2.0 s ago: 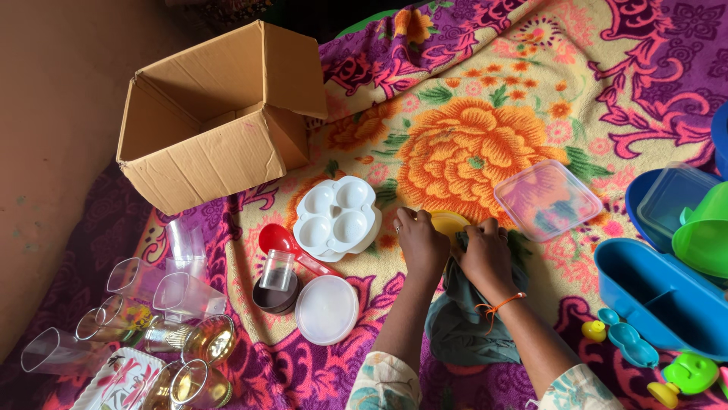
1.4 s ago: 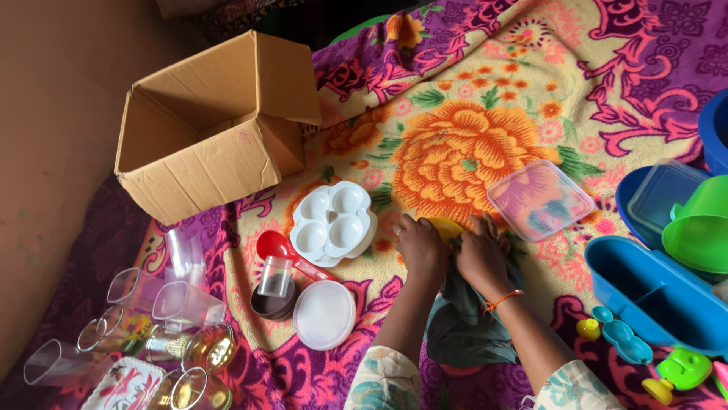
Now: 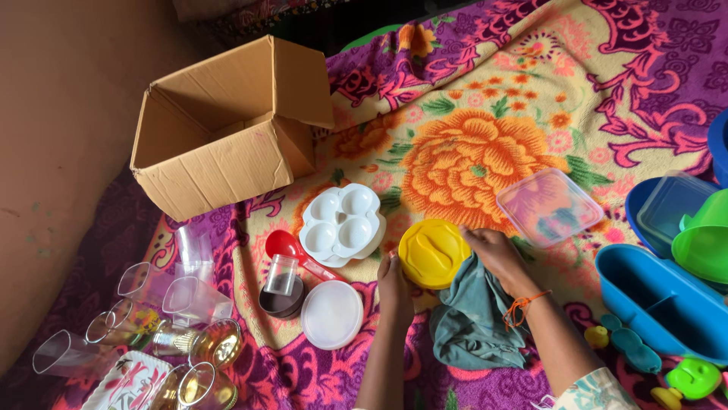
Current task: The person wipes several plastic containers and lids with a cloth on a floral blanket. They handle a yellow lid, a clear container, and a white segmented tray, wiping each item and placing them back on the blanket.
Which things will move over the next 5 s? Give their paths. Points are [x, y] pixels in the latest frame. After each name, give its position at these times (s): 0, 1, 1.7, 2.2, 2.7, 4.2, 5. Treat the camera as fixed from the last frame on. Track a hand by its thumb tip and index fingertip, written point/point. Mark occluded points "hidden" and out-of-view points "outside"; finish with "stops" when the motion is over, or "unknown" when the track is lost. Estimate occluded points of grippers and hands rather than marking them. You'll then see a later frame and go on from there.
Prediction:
yellow round lid: [433, 253] [473, 216] [462, 218] stops
grey-teal cloth: [475, 318] [498, 296] [489, 303] [497, 292] [507, 291] [498, 288] [501, 285]
clear round lid: hidden [454, 270] [438, 272] [427, 280] [438, 282] [430, 285] [410, 271]
left hand: [395, 254]/[408, 251] [458, 300]/[433, 255] [397, 258]/[406, 263] [399, 257]/[409, 247] [408, 257]/[423, 247] [412, 263]/[427, 251] [375, 258]/[390, 242]
right hand: [466, 232]/[472, 248] [493, 234]/[498, 223] [467, 244]/[476, 235] [439, 268]/[438, 261] [453, 256]/[447, 251] [429, 271]/[431, 267] [438, 268]/[433, 264]

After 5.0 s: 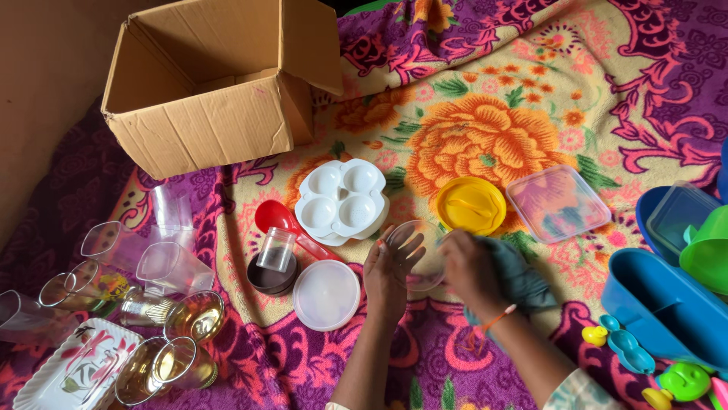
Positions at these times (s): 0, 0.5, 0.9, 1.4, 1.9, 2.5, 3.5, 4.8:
grey-teal cloth: [512, 277] [510, 274] [497, 274] [505, 274] [496, 289] [519, 283] [499, 276] [520, 286]
clear round lid: [415, 256] [404, 252] [402, 254] [402, 251] [440, 253] [438, 260] [417, 245] [449, 259]
left hand: [380, 241]/[394, 225] [366, 240]/[384, 223] [364, 238]/[382, 225] [358, 242]/[381, 227] [418, 247]/[425, 234] [406, 249]/[423, 241] [386, 242]/[402, 229] [431, 260]/[438, 247]
right hand: [446, 256]/[441, 251] [433, 260]/[433, 249] [421, 286]/[413, 279] [426, 284]/[425, 276] [468, 236]/[475, 222] [449, 249]/[449, 244] [421, 279]/[413, 269] [468, 241]/[457, 230]

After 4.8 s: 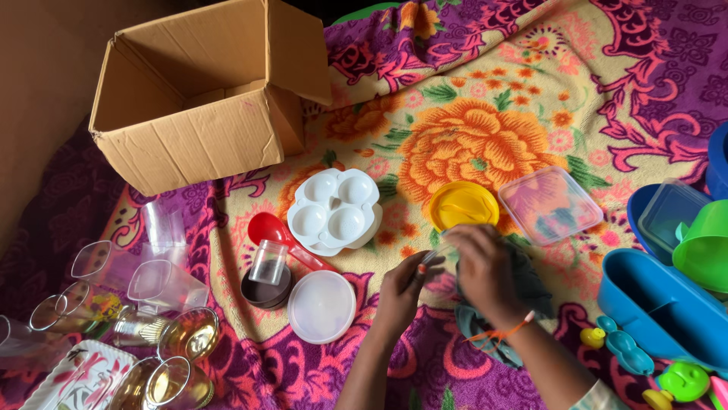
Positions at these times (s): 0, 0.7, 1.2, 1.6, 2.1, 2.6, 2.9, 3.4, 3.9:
grey-teal cloth: [513, 290] [512, 284] [500, 280] [508, 287] [501, 278] [491, 279] [507, 287] [495, 276] [465, 281]
clear round lid: [444, 264] [420, 265] [420, 270] [423, 269] [426, 273] [421, 268] [418, 269] [371, 264] [325, 299]
left hand: [425, 266]/[432, 253] [389, 252]/[395, 232] [410, 264]/[404, 232] [403, 256]/[411, 239] [404, 255]/[416, 239] [400, 258]/[410, 241] [403, 261]/[405, 238] [342, 269]/[335, 250] [291, 306]/[288, 286]
right hand: [461, 246]/[449, 236] [440, 271]/[429, 267] [424, 279]/[423, 270] [437, 255]/[439, 248] [426, 265]/[431, 264] [414, 285]/[420, 282] [437, 253]/[444, 254] [417, 277]/[417, 272] [387, 312]/[376, 307]

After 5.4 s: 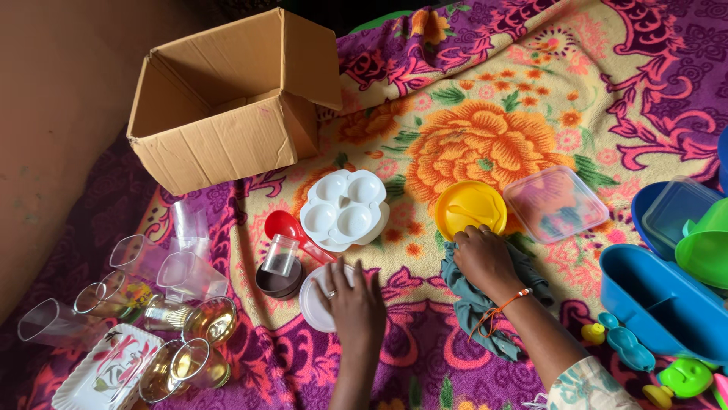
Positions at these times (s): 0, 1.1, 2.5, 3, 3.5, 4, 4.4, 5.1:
yellow round lid: [471, 212] [419, 262] [424, 270] [424, 265] stops
grey-teal cloth: [487, 300] [484, 281] [492, 275] [497, 279] [500, 285] [491, 279] [503, 288] [493, 281]
left hand: [375, 273]/[356, 260] [400, 263]/[400, 240] stops
right hand: [457, 252]/[461, 246] [423, 301]/[407, 271] [427, 270]/[415, 259] [434, 273]/[419, 262] [437, 266]/[422, 253] [428, 284]/[413, 269] [436, 268]/[427, 257] [429, 298]/[421, 292]

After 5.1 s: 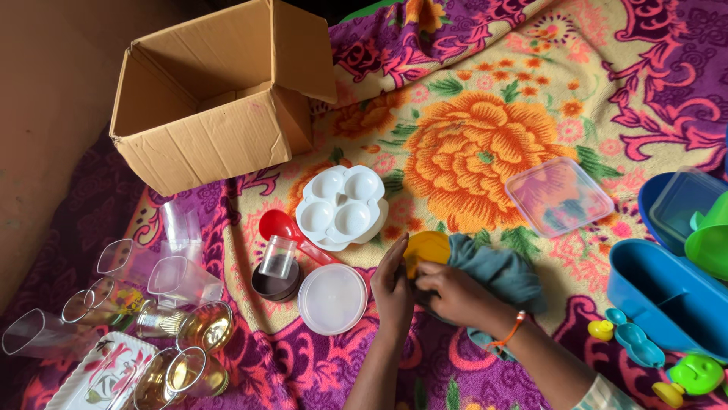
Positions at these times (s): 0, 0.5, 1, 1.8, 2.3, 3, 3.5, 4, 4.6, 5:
yellow round lid: [427, 263] [432, 274] [418, 263] [428, 270] [410, 256] [429, 266] [428, 247] [433, 270] [438, 274] [443, 274]
grey-teal cloth: [498, 279] [502, 273] [495, 279] [514, 286] [495, 279] [510, 284] [496, 272] [507, 284] [512, 294] [491, 304]
left hand: [402, 268]/[405, 240] [410, 270]/[413, 242] [391, 265]/[394, 242] [406, 274]/[410, 246] [391, 277]/[387, 243] [410, 262]/[415, 246] [400, 261]/[406, 238] [418, 275]/[426, 249] [418, 273]/[406, 235] [429, 280]/[407, 237]
right hand: [432, 298]/[424, 292] [433, 273]/[421, 259] [423, 303]/[415, 296] [446, 257]/[438, 245] [419, 304]/[408, 283] [434, 259]/[442, 234] [417, 274]/[416, 256] [441, 243]/[450, 231] [455, 249]/[441, 231] [464, 239]/[456, 228]

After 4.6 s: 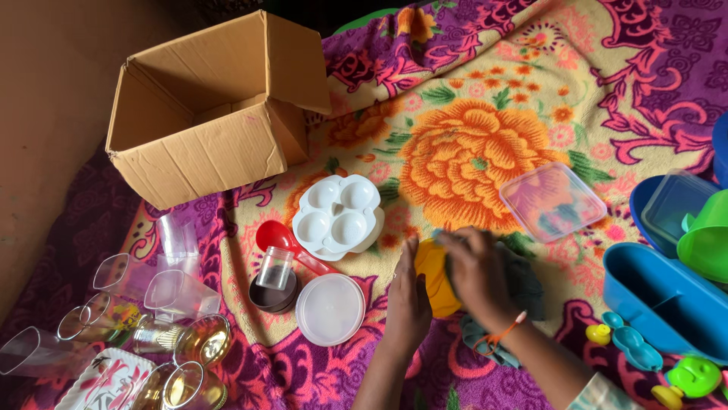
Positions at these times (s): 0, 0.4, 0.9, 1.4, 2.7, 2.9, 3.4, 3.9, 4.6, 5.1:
yellow round lid: [438, 278] [443, 278] [438, 266] [426, 245] [440, 249] [419, 235] [415, 238] [424, 240] [424, 249] [435, 254]
grey-teal cloth: [512, 296] [491, 307] [491, 305] [499, 302] [500, 297] [490, 302] [497, 283] [500, 289] [510, 289] [509, 281]
left hand: [418, 277]/[406, 239] [429, 284]/[407, 242] [419, 283]/[421, 249] [434, 283]/[434, 256] [435, 287]/[442, 260] [428, 284]/[430, 258] [418, 275]/[410, 250] [423, 280]/[418, 258] [407, 270]/[393, 247] [411, 272]/[403, 248]
right hand: [454, 253]/[440, 235] [462, 242]/[455, 232] [463, 241]/[458, 229] [451, 257]/[442, 245] [458, 243]/[453, 232] [443, 259]/[430, 246] [444, 274]/[437, 258] [446, 267]/[439, 256] [454, 253]/[451, 243] [437, 270]/[427, 247]

